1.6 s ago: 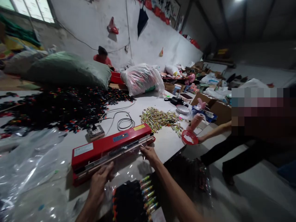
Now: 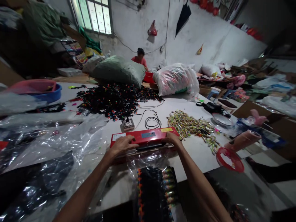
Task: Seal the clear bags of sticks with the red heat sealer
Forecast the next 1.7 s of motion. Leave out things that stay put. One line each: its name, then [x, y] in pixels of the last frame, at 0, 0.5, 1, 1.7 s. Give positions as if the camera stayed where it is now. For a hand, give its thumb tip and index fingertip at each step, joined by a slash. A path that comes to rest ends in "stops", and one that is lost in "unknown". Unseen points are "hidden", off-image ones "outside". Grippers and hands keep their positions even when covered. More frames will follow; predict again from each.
clear bag of sticks: [154, 188] [154, 188] [153, 178] [153, 181]
left hand: [134, 144]/[133, 142] [132, 141]/[131, 142] [128, 131]/[128, 131] [134, 132]/[131, 135]
right hand: [163, 141]/[165, 141] [164, 135]/[165, 138] [140, 145]/[144, 145] [139, 151]/[144, 149]

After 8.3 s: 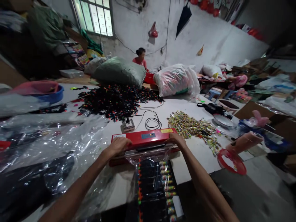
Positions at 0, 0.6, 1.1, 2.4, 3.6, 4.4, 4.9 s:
left hand: [126, 147]/[130, 146] [129, 134]/[128, 137] [128, 131]/[127, 134] unknown
right hand: [166, 143]/[169, 141] [169, 132]/[168, 132] [165, 142]/[166, 142] [140, 152]/[147, 152] unknown

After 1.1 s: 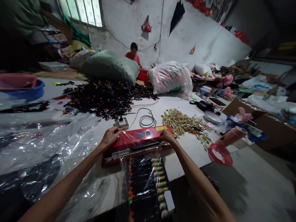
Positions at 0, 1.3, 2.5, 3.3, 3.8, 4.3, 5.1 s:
clear bag of sticks: hidden hidden [211, 195] [211, 195] [211, 195] [211, 202] outside
right hand: [160, 140]/[161, 140] [135, 151]/[142, 151] unknown

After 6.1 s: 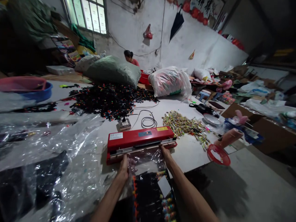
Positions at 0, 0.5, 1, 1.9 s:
clear bag of sticks: [152, 191] [149, 192] [151, 184] [150, 180]
left hand: [127, 152]/[132, 162] [127, 159]/[131, 161] [124, 160]/[122, 156] [126, 131]/[126, 134]
right hand: [159, 144]/[159, 148] [163, 156]/[164, 162] [162, 145]/[165, 147] [158, 126]/[157, 128]

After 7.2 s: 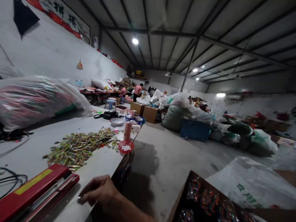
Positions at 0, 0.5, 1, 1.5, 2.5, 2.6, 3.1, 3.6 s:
red heat sealer: [35, 194] [35, 194] [35, 194] [35, 194] outside outside outside outside
right hand: [77, 200]/[81, 194] outside unknown

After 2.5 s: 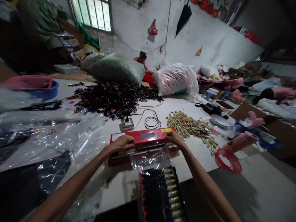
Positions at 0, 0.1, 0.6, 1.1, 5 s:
clear bag of sticks: [158, 190] [158, 190] [157, 186] [154, 179] hidden
left hand: [132, 144]/[131, 146] [132, 140]/[132, 143] [129, 133]/[130, 133] [140, 140]/[137, 144] unknown
right hand: [166, 138]/[166, 140] [166, 135]/[166, 137] [144, 152]/[148, 152] [143, 153]/[148, 153] outside

